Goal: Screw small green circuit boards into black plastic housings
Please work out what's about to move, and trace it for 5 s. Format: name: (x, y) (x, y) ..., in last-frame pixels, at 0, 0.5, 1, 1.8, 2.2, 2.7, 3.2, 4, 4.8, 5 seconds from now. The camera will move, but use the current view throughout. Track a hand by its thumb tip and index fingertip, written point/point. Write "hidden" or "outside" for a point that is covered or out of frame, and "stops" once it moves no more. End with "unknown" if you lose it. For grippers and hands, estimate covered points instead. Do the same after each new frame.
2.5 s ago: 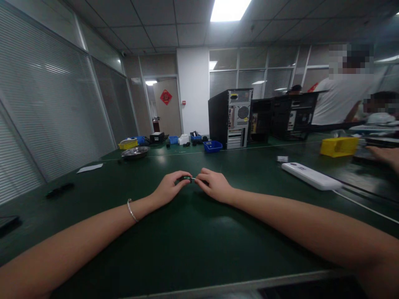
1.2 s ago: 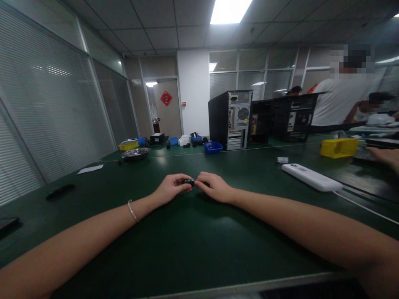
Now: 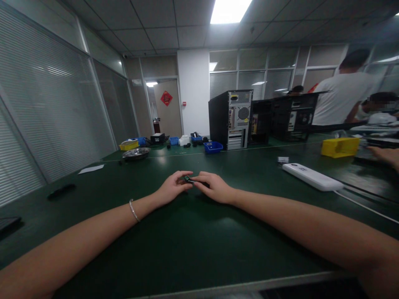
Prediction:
black plastic housing with green circuit board: (188, 179) (188, 186) stops
left hand: (191, 186)/(194, 173) (190, 190)/(193, 184) (191, 190)/(192, 187) (192, 192)/(194, 188) (191, 192)/(194, 188) (191, 191)/(193, 187) (191, 190)/(194, 187) (193, 193)/(194, 182) (193, 191)/(192, 183) (191, 189)/(192, 187)
right hand: (196, 185)/(190, 182) (197, 182)/(197, 184) (199, 187)/(198, 188) (199, 188)/(197, 189) (199, 189)/(196, 190) (199, 188)/(196, 190) (198, 187)/(194, 188) (199, 185)/(198, 185) (200, 186)/(200, 187) (201, 187)/(200, 188)

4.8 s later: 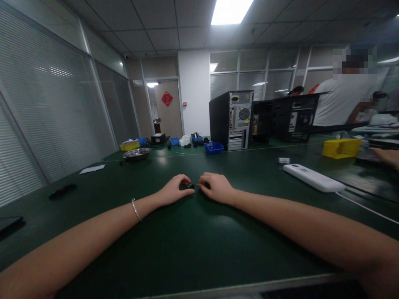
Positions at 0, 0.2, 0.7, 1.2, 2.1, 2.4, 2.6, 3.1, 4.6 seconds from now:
left hand: (194, 192)/(193, 183) (192, 190)/(193, 188) (192, 191)/(193, 187) (191, 190)/(193, 187) (194, 193)/(195, 189) (193, 193)/(193, 180) (193, 193)/(190, 182) (188, 189)/(192, 188) (189, 182)/(190, 175)

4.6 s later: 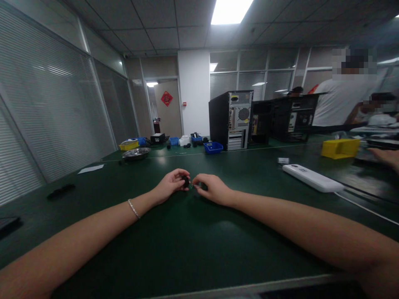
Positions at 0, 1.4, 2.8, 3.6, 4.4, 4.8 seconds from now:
right hand: (197, 190)/(193, 187) (197, 180)/(194, 179) (195, 184)/(194, 178) (195, 187)/(193, 181) stops

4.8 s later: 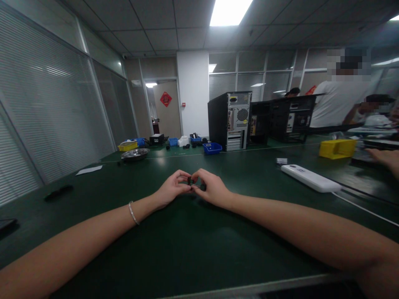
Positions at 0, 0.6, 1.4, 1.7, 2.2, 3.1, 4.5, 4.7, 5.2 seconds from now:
black plastic housing with green circuit board: (190, 181) (186, 175) (161, 169) (180, 177) (183, 178) (186, 182) (186, 179) (184, 177) (186, 180)
small screwdriver: (199, 186) (199, 184) (203, 177) (202, 176) (200, 184) stops
left hand: (192, 188)/(190, 178) (188, 178)/(188, 171) (163, 165)/(166, 165) (185, 179)/(189, 174) (186, 182)/(189, 178) (189, 186)/(193, 181) (188, 181)/(194, 174) (188, 181)/(191, 172) (189, 186)/(193, 172)
right hand: (194, 188)/(192, 182) (192, 189)/(190, 179) (198, 179)/(198, 179) (198, 177)/(197, 180) (197, 185)/(194, 186) stops

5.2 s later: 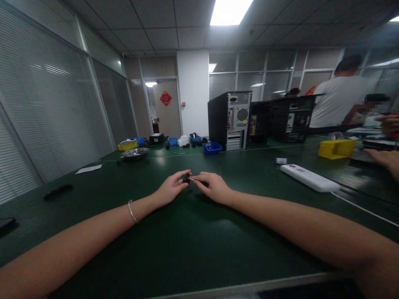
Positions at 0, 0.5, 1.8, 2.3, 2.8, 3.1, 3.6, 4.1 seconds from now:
black plastic housing with green circuit board: (186, 179) (183, 178) (185, 182) (185, 181) (185, 181) (188, 193) (190, 194) (191, 190)
left hand: (189, 185)/(192, 171) (189, 182)/(187, 180) (189, 185)/(194, 181) (189, 184)/(193, 181) (187, 180)/(188, 177) (192, 193)/(195, 191) (193, 188)/(193, 187) (191, 196)/(192, 186)
right hand: (196, 183)/(189, 180) (196, 183)/(190, 182) (196, 185)/(192, 185) (195, 184)/(193, 186) (197, 181)/(196, 184) (198, 180)/(196, 183) (197, 181)/(196, 184) (195, 198)/(195, 188)

